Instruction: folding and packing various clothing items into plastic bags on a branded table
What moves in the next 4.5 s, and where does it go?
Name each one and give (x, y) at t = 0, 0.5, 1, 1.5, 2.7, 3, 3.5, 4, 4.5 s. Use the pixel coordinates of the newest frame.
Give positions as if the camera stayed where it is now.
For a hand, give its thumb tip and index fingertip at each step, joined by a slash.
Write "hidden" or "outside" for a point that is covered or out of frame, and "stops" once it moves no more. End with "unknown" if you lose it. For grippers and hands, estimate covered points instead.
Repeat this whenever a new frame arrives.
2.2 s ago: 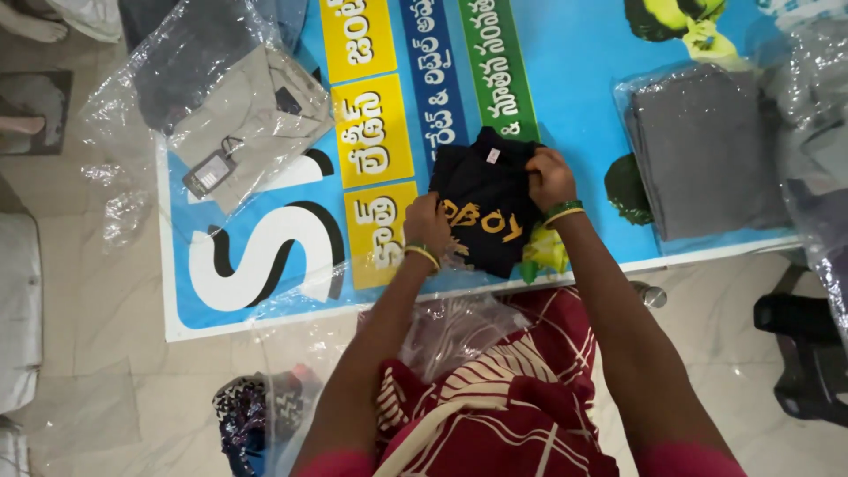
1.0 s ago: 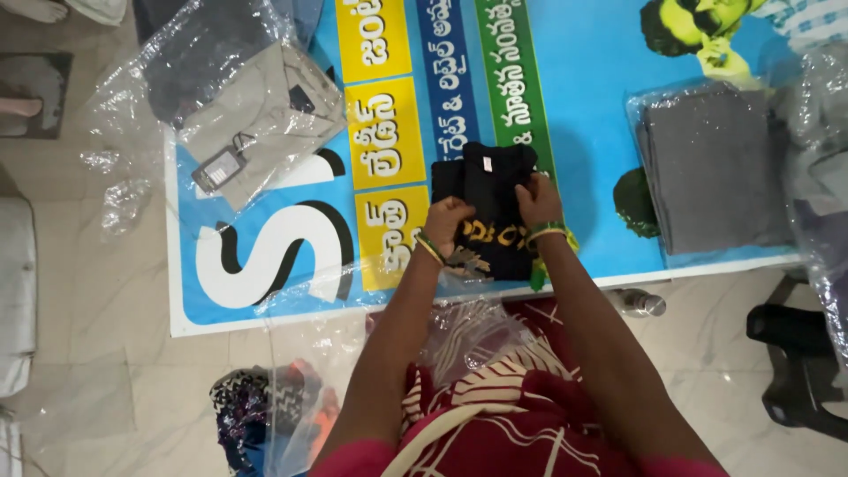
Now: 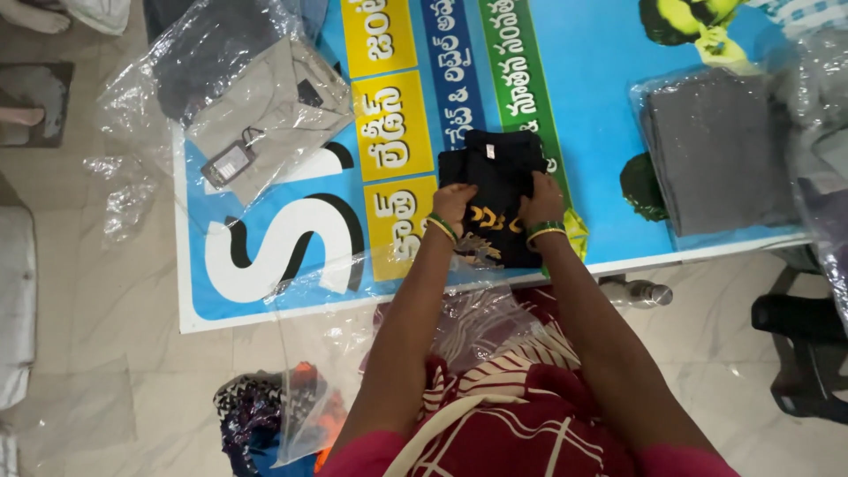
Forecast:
black T-shirt with yellow lettering: (492, 197) (493, 197) (494, 188) (492, 194) (485, 213) stops
clear plastic bag: (378, 334) (378, 334) (378, 334) (378, 334) (383, 213) (306, 225) (322, 217) (346, 231) (343, 227)
left hand: (472, 186)/(471, 185) (469, 206)/(454, 205) (464, 204)/(454, 203) (444, 215)/(434, 212) (358, 286)/(369, 279) (249, 224)/(258, 216) (293, 259)/(301, 248) (311, 270)/(282, 272) (439, 280)/(423, 237)
right hand: (523, 197)/(535, 171) (516, 202)/(533, 167) (498, 225)/(504, 200) (498, 232)/(503, 205) (457, 225)/(471, 181) (497, 219)/(508, 175) (468, 227)/(450, 218) (457, 238)/(456, 223) (461, 239)/(478, 209)

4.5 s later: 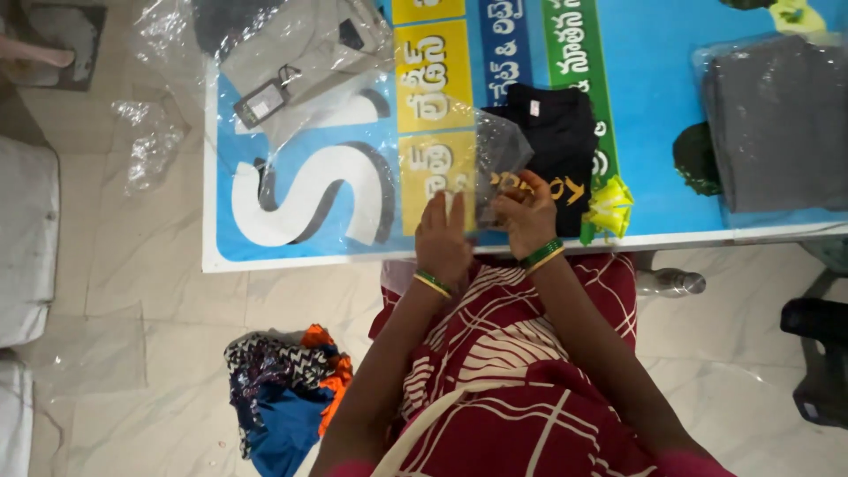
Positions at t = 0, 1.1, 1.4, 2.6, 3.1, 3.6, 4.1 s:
black T-shirt with yellow lettering: (541, 156) (514, 157) (514, 156) (604, 180) (577, 227) (584, 230) (539, 193)
clear plastic bag: (378, 179) (361, 218) (365, 219) (439, 140) (445, 123) (474, 135) (508, 135)
left hand: (472, 238)/(460, 192) (501, 191)/(475, 207) (479, 213)/(481, 190) (526, 174)/(528, 171) (513, 161)/(520, 149) (532, 165)/(546, 157) (623, 242)/(632, 236)
right hand: (499, 200)/(520, 171) (520, 165)/(540, 111) (488, 155)/(509, 142) (587, 196)/(593, 172) (543, 228)/(532, 204) (563, 228)/(557, 202) (557, 192)/(552, 174)

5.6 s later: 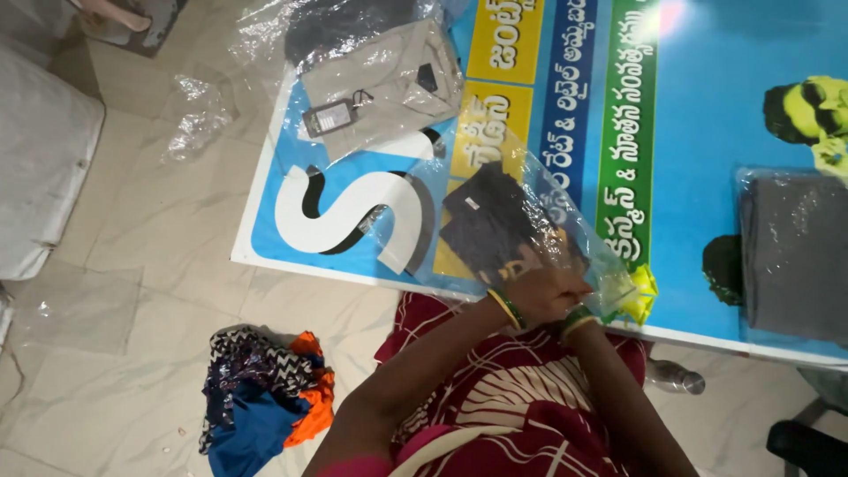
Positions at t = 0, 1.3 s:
black T-shirt with yellow lettering: (506, 232) (494, 219)
left hand: (582, 298)/(593, 295) (577, 288)/(593, 275)
right hand: (545, 269)/(547, 231) (550, 304)/(547, 286)

